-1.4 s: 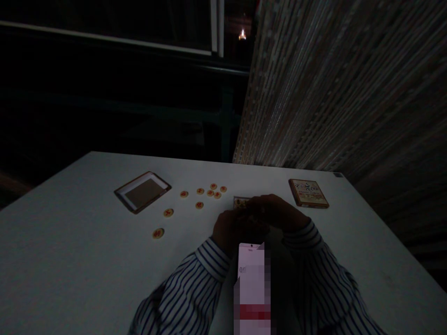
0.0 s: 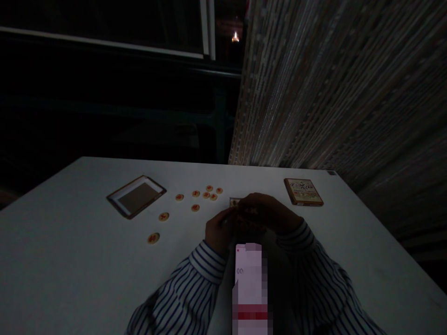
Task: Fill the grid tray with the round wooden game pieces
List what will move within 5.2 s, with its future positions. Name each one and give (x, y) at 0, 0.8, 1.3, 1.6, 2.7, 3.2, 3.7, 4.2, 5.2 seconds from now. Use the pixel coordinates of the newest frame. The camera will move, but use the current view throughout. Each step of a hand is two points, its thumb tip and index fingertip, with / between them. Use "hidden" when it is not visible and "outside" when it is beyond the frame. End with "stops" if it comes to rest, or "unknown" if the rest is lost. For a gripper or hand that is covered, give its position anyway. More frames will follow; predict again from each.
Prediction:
right hand: (244, 215)/(238, 209) (251, 214)/(246, 209) (255, 211)/(250, 207) (255, 212)/(250, 209) (254, 216)/(251, 213) (253, 217)/(250, 215) (247, 220)/(247, 217) (246, 220)/(246, 220) (254, 209)/(248, 205)

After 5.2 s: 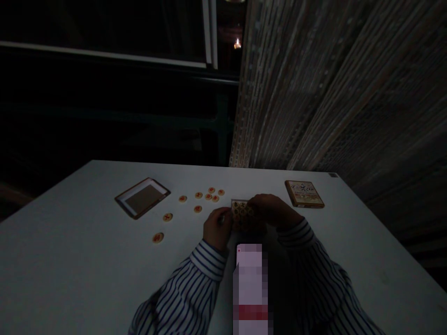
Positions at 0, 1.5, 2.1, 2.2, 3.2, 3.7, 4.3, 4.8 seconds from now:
round wooden game piece with red character: (215, 198) (215, 199) (216, 193) (215, 191) (229, 188) (242, 196) (251, 197) (253, 198)
left hand: (229, 213)/(230, 209) (215, 202)/(215, 197) (216, 195)/(217, 192) (217, 191)/(217, 190) (230, 191)/(231, 186) (242, 198)/(242, 193) (248, 205)/(252, 199) (255, 202)/(255, 198)
right hand: (254, 210)/(249, 206) (240, 193)/(234, 191) (241, 194)/(234, 191) (241, 194)/(234, 191) (247, 192)/(241, 190) (255, 197)/(252, 195) (255, 200)/(254, 199) (262, 201)/(255, 200)

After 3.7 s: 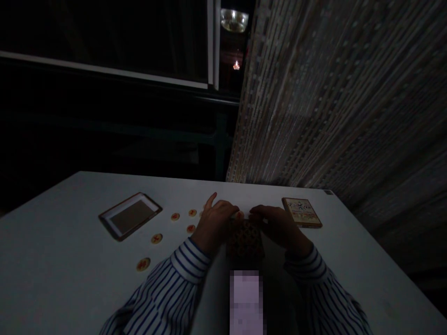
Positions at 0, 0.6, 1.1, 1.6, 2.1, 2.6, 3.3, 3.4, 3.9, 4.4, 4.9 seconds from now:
round wooden game piece with red character: (240, 216) (249, 217) (251, 219) (250, 217) (250, 218) hidden hidden hidden hidden hidden hidden
left hand: (240, 219)/(240, 213) (246, 226)/(250, 220) (253, 224)/(253, 219) (251, 219)/(251, 218) (250, 218)/(251, 218) (249, 221)/(249, 221) (233, 220)/(237, 215) (232, 221)/(236, 215) (232, 223)/(234, 221) stops
right hand: (253, 218)/(250, 216) (254, 222)/(252, 220) (260, 223)/(254, 221) (259, 224)/(252, 218) (255, 226)/(250, 217) (253, 228)/(249, 222) (260, 236)/(256, 231) (260, 238)/(257, 234) stops

